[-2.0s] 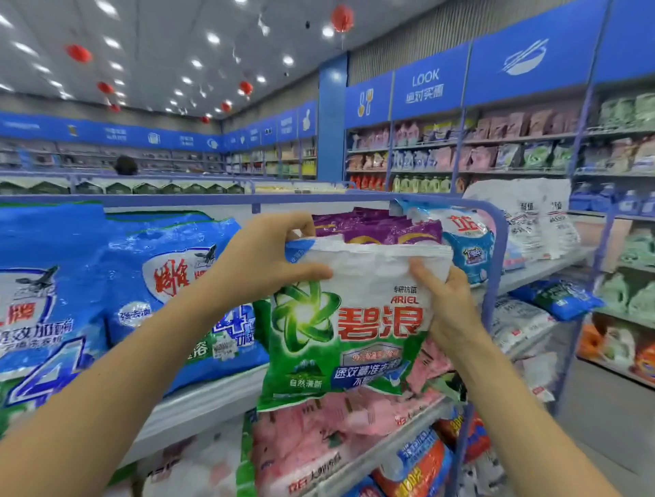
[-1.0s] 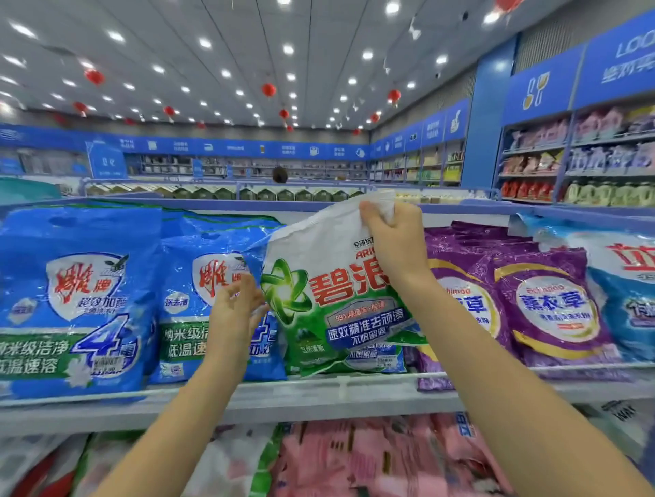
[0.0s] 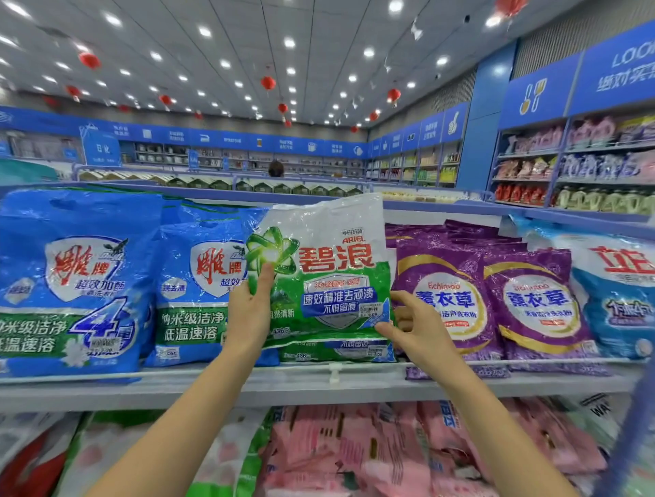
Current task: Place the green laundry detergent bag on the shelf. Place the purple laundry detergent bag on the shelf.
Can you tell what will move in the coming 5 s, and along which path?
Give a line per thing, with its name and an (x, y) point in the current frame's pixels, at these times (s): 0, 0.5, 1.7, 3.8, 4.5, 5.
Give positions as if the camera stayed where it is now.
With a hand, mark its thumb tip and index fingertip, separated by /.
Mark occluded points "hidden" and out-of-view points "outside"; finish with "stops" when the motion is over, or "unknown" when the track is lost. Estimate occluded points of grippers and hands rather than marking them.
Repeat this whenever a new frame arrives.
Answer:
green and white Ariel detergent bag: (322, 272) (342, 295) (340, 310) stops
left hand: (266, 256)/(275, 277) (296, 273)/(303, 300) (202, 318)/(202, 317) outside outside outside
right hand: (371, 324)/(377, 297) (367, 289)/(381, 279) (325, 333)/(329, 308) (48, 464)/(53, 456) outside outside

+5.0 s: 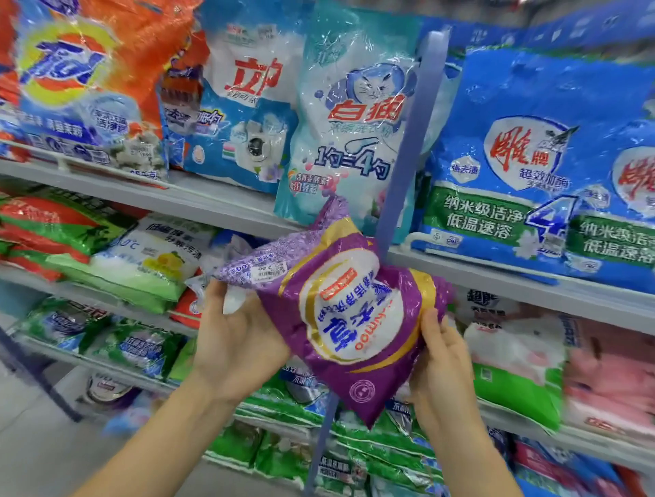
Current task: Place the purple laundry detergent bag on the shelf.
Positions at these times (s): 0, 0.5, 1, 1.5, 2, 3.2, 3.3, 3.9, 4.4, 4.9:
purple lavender detergent bag: (343, 307) outside outside outside outside outside outside outside outside outside
left hand: (238, 271)/(296, 277) (580, 341)/(586, 345) outside outside outside outside outside outside outside outside
right hand: (419, 307)/(397, 302) outside outside unknown

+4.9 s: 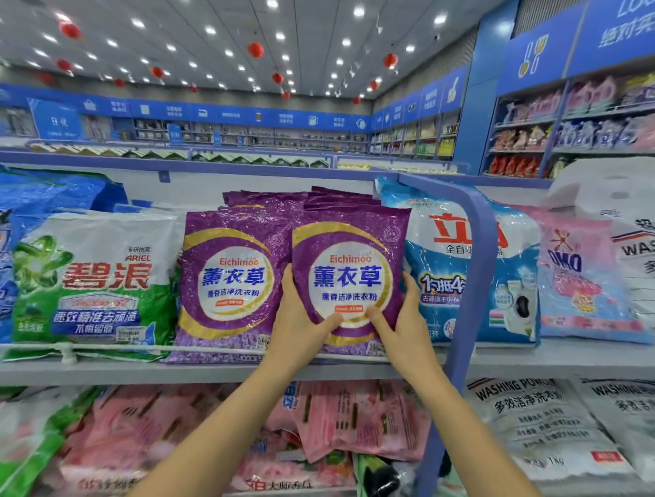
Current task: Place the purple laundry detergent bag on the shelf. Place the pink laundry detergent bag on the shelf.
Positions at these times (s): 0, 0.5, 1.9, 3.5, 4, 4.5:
pink floral detergent bag: (353, 420) (353, 420) (353, 420) hidden (305, 479) (295, 428)
left hand: (345, 312)/(289, 259) (311, 267)/(295, 259) (224, 439)/(206, 417) unknown
right hand: (366, 303)/(398, 267) (370, 265)/(396, 244) (342, 478)/(330, 419) unknown

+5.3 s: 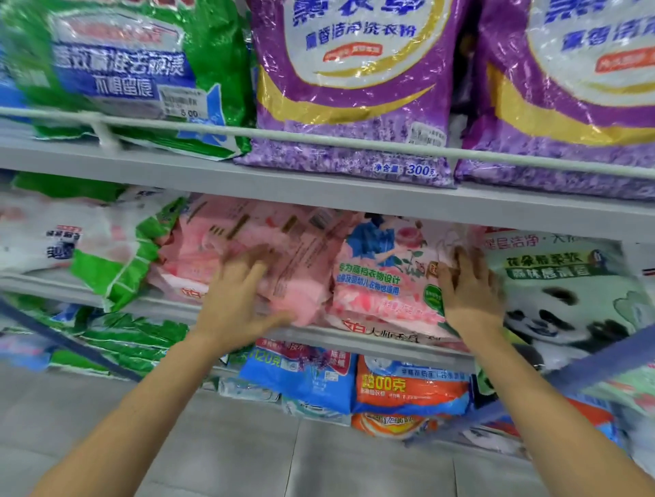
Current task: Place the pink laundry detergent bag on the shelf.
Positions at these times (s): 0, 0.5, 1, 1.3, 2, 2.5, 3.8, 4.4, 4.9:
pink floral detergent bag: (399, 272) (406, 276) (380, 265) (380, 265) (380, 265) (380, 265) (380, 265) (380, 265) (396, 277)
pink floral detergent bag: (261, 254) (245, 249) (222, 242) (197, 253) (68, 308) (344, 471) (224, 251) (226, 254) (218, 250)
left hand: (300, 297)/(271, 258) (267, 276)/(291, 255) (192, 253)/(208, 225) (159, 255)/(167, 232) (211, 337)/(290, 343) (235, 419)/(290, 428) (236, 232)/(231, 201) (211, 226)/(209, 197) (330, 224)/(324, 232)
right hand: (442, 266)/(460, 248) (371, 254)/(390, 228) (269, 297)/(301, 220) (199, 290)/(202, 232) (166, 307)/(181, 332) outside/(517, 462) (301, 279)/(287, 302) (258, 241)/(281, 220) (474, 262)/(508, 261)

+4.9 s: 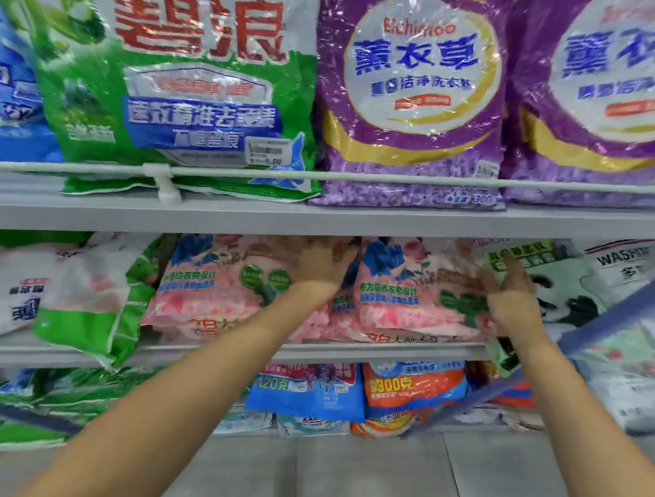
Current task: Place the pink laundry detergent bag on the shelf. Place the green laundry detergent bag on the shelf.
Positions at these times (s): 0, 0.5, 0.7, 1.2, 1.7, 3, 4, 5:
pink floral detergent bag: (422, 287) (406, 285) (381, 284) (402, 284) (387, 272) stops
white and green soap powder bag: (97, 297) (97, 297) (97, 297) (97, 297) (97, 297) (60, 286) outside outside
left hand: (351, 244)/(340, 252) (365, 247)/(360, 248) (338, 238)/(334, 242) (383, 262)/(358, 227) (227, 298)/(223, 289) outside outside outside
right hand: (480, 264)/(500, 258) (442, 257)/(452, 251) (426, 258)/(429, 252) (435, 276)/(434, 259) (356, 298)/(354, 270) (73, 303)/(40, 285) outside outside

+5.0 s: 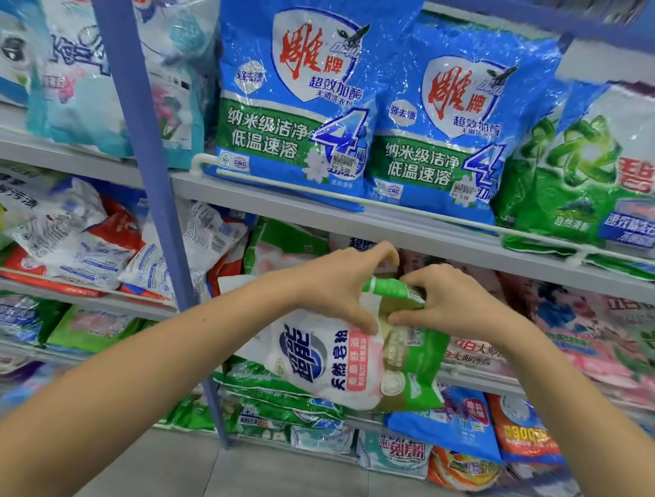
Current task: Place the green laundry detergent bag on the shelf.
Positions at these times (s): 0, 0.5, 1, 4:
white and green soap powder bag: (343, 343) (389, 306) (361, 291) (364, 301)
left hand: (383, 331)/(397, 264) (303, 331)/(321, 364) (314, 261)/(325, 258) (360, 325)/(351, 291)
right hand: (379, 317)/(399, 306) (431, 261)/(428, 271) (426, 320)/(421, 310) (371, 267)/(373, 279)

